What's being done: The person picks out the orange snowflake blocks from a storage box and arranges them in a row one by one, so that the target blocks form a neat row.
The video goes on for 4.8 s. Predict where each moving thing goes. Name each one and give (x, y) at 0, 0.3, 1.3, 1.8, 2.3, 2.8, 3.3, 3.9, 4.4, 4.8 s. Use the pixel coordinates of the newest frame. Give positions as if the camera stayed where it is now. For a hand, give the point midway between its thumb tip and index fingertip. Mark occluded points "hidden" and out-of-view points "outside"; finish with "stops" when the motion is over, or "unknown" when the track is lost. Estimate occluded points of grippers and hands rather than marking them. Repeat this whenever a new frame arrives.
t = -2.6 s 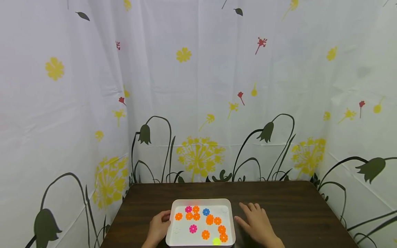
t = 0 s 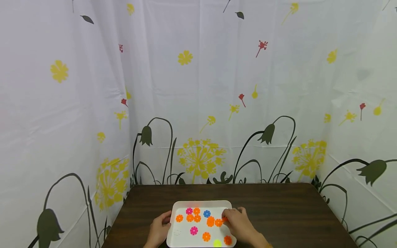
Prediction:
orange snowflake block: (225, 220) (238, 212) (244, 216) stops
right hand: (216, 220) (227, 212) (234, 215) (234, 212) (219, 216) (211, 230) (214, 238) (218, 240) (215, 239) (212, 235)

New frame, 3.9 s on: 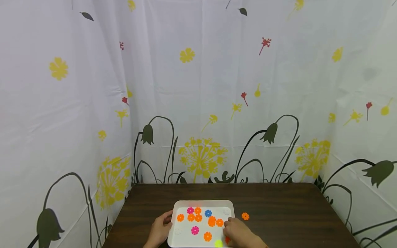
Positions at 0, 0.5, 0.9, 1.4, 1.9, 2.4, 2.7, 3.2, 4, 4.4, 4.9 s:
orange snowflake block: (228, 240) (227, 240) (223, 236) (231, 218) (250, 211) (258, 215) stops
right hand: (219, 240) (217, 239) (214, 236) (221, 216) (240, 209) (248, 211) (247, 211) (247, 212) (246, 212) (245, 208) (224, 200)

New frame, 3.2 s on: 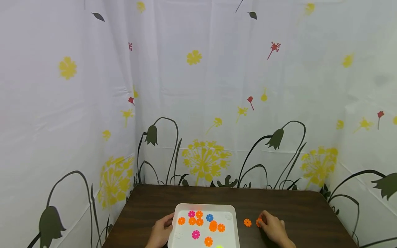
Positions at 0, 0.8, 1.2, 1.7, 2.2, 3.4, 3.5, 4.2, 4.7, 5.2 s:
right hand: (249, 218) (248, 218) (248, 214) (227, 205) (212, 210) (210, 226) (210, 226) (211, 227) (212, 227) (212, 223)

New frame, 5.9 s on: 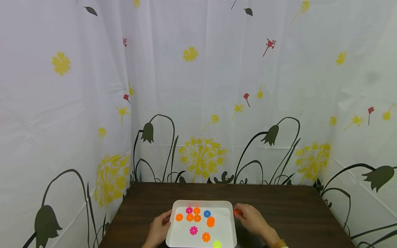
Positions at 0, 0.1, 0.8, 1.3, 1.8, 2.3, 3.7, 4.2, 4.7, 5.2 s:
orange snowflake block: (237, 212) (240, 212) (262, 209) (271, 213) (268, 214) (265, 216) hidden (266, 219) stops
right hand: (226, 213) (229, 212) (249, 208) (258, 212) (255, 213) (253, 214) (239, 201) (224, 202) (209, 203) (202, 212)

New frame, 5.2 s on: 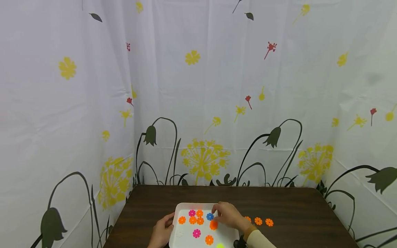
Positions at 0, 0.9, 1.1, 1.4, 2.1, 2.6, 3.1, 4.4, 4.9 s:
orange snowflake block: (213, 226) (213, 225) (214, 224) (214, 223) (220, 214) (232, 209) (239, 208) (267, 210) (274, 211)
right hand: (205, 215) (204, 224) (205, 224) (205, 224) (209, 215) (221, 210) (228, 208) (256, 209) (262, 210)

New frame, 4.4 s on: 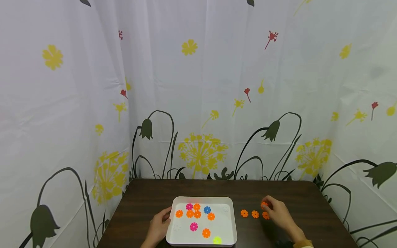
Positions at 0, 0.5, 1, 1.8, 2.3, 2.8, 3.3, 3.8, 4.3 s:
orange snowflake block: (264, 204) (270, 204) (276, 208) (277, 212) (276, 214) stops
right hand: (253, 203) (259, 203) (264, 207) (264, 211) (264, 211) (265, 210) (260, 201) (238, 195) (219, 198)

